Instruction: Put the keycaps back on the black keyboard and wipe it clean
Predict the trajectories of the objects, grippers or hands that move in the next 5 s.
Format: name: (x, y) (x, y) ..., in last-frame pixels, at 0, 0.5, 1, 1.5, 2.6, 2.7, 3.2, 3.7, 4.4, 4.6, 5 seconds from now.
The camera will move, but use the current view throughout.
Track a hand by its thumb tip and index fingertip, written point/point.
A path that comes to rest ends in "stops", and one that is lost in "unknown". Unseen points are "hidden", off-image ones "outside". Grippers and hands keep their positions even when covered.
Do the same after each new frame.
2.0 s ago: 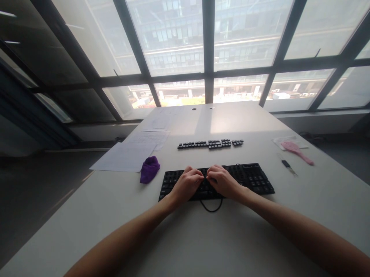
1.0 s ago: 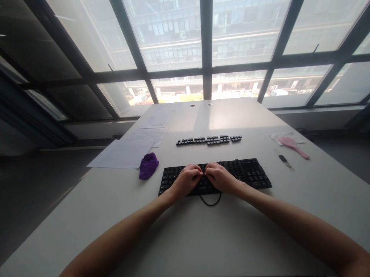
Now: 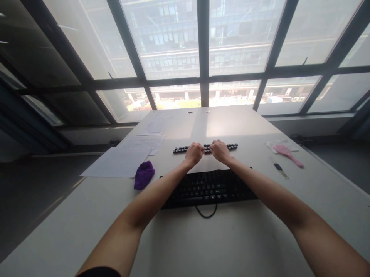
black keycap: (205, 152) (205, 154) (207, 171) (208, 181) (208, 181) (208, 182) (208, 182) (208, 182) hidden hidden hidden
black keycap: (209, 152) (208, 153) (211, 166) (211, 180) (212, 181) (212, 181) (211, 182) (211, 183) hidden hidden hidden
left hand: (205, 151)/(206, 150) (206, 152)/(207, 156) (207, 173)/(207, 173) (207, 182)/(208, 182) (206, 183)/(207, 186) (206, 183)/(207, 186) (207, 183)/(208, 187) (207, 184)/(208, 187) (207, 177)/(210, 178) (207, 159)/(209, 157) (212, 150)/(213, 151)
right hand: (211, 149)/(210, 151) (210, 151)/(209, 155) (213, 166)/(212, 166) (214, 181)/(211, 181) (214, 182)/(213, 184) (214, 182)/(213, 184) (213, 183)/(213, 188) (213, 183)/(212, 188) (215, 175)/(214, 177) (221, 155)/(217, 154) (217, 150)/(217, 152)

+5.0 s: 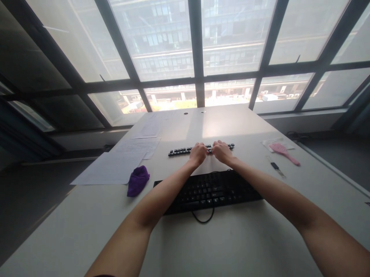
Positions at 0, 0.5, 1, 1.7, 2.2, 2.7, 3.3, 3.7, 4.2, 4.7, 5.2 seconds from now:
black keycap: (207, 152) (208, 155) (212, 184) (213, 185) (213, 185) (214, 185) (213, 185) (213, 186) (213, 186) hidden hidden
black keycap: (212, 152) (212, 154) (216, 181) (218, 183) (217, 184) (217, 185) (217, 185) (216, 185) (217, 186) hidden hidden
left hand: (208, 152)/(209, 153) (208, 156)/(209, 157) (212, 184)/(213, 184) (213, 186)/(214, 188) (212, 186)/(214, 189) (213, 186)/(214, 190) (213, 187)/(214, 190) (213, 187)/(214, 191) (208, 187)/(214, 190) (211, 158)/(214, 157) (217, 150)/(216, 154)
right hand: (213, 151)/(213, 154) (214, 153)/(213, 156) (219, 182)/(218, 182) (220, 183)/(219, 187) (223, 183)/(220, 191) (221, 183)/(221, 191) (221, 184)/(220, 191) (220, 183)/(219, 190) (224, 183)/(218, 190) (228, 154)/(225, 154) (218, 149)/(219, 153)

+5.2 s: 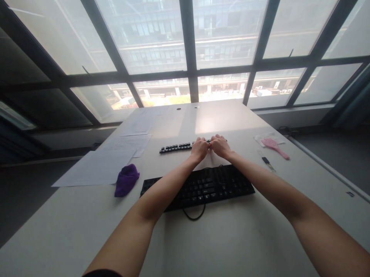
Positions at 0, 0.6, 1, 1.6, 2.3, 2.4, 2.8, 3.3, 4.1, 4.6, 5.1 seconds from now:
black keycap: (208, 146) (203, 152) (206, 158) (217, 176) (218, 178) (218, 178) (218, 179) (219, 179) (218, 178) hidden hidden
black keycap: (210, 146) (213, 152) (225, 161) (222, 177) (221, 179) (222, 179) (221, 178) (222, 179) (221, 178) hidden hidden
left hand: (209, 146)/(208, 150) (202, 153)/(205, 152) (206, 159)/(208, 156) (214, 178)/(219, 177) (217, 179)/(219, 178) (217, 179)/(220, 179) (218, 180)/(220, 181) (218, 180)/(220, 182) (218, 181)/(219, 184) (213, 145)/(214, 145) (214, 146)/(215, 148)
right hand: (211, 145)/(211, 149) (215, 152)/(214, 152) (226, 161)/(225, 161) (224, 178)/(222, 179) (224, 178)/(222, 181) (223, 178)/(223, 181) (223, 178)/(222, 182) (223, 178)/(222, 183) (224, 180)/(223, 183) (222, 145)/(220, 145) (219, 146)/(219, 149)

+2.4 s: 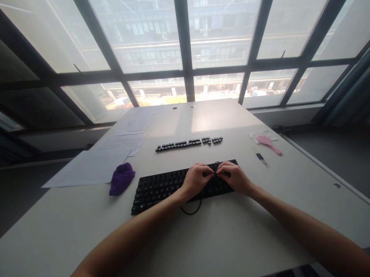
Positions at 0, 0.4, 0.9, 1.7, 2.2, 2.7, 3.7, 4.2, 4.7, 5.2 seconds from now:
black keycap: (210, 143) (210, 143) (210, 143) (210, 143) (209, 143) (209, 142) (221, 171) (223, 172) stops
black keycap: (215, 142) (215, 142) (215, 142) (215, 142) (215, 142) (214, 143) (227, 170) stops
left hand: (213, 175)/(215, 175) (214, 176)/(215, 177) (214, 176)/(216, 178) (213, 176)/(214, 179) (209, 143)/(210, 143) (210, 144)/(211, 146) (221, 173)/(222, 173) (222, 174)/(224, 176) stops
right hand: (219, 174)/(218, 176) (218, 174)/(217, 178) (218, 174)/(218, 178) (219, 175)/(218, 179) (217, 142)/(215, 143) (215, 144)/(214, 147) (229, 171)/(227, 173) (229, 172)/(227, 175) stops

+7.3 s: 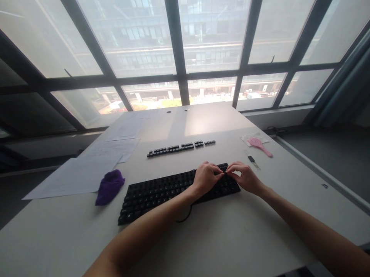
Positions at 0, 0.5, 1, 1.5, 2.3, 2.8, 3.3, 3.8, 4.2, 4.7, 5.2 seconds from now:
black keycap: hidden hidden hidden hidden hidden (148, 158) (148, 158) (148, 158) (150, 157) (147, 159) (135, 187)
black keycap: hidden hidden hidden hidden hidden (152, 157) (152, 157) (152, 157) (151, 156) (148, 158) (140, 183)
left hand: (223, 174)/(224, 174) (225, 176)/(225, 177) (226, 176)/(225, 179) (226, 175)/(225, 177) (226, 176)/(223, 179) (214, 180)/(217, 176) (137, 199)/(139, 191) (143, 161)/(145, 158) (148, 158)/(150, 156) (148, 159)/(149, 158) (132, 190)/(135, 188)
right hand: (228, 173)/(228, 176) (228, 174)/(228, 178) (229, 175)/(227, 178) (229, 175)/(228, 178) (229, 176)/(229, 179) (229, 174)/(225, 173) (223, 180)/(218, 180) (187, 159)/(184, 159) (153, 157)/(153, 158) (149, 157)/(150, 160) (143, 183)/(142, 185)

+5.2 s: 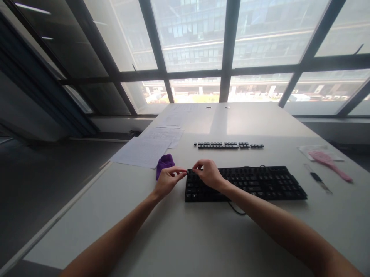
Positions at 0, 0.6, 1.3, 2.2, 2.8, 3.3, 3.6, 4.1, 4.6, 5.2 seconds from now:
black keycap: (199, 147) (199, 147) (199, 147) (199, 147) (199, 147) (199, 147) (199, 147) (198, 149) (198, 173) (199, 176)
black keycap: (202, 147) (202, 147) (202, 147) (202, 147) (202, 147) (202, 147) (203, 147) (201, 146) (202, 172) (203, 175)
left hand: (187, 173)/(187, 172) (190, 176)/(190, 176) (189, 177)/(193, 176) (188, 179)/(194, 180) (187, 180)/(192, 180) (193, 151)/(195, 149) (199, 147)/(201, 147) (199, 150)/(199, 149) (198, 174)/(199, 173) (198, 176)/(200, 176)
right hand: (194, 169)/(193, 171) (194, 175)/(192, 177) (195, 176)/(194, 180) (194, 178)/(195, 182) (192, 179)/(195, 182) (206, 149)/(204, 150) (204, 147)/(203, 149) (203, 147)/(202, 150) (205, 172)/(202, 173) (205, 175)/(202, 177)

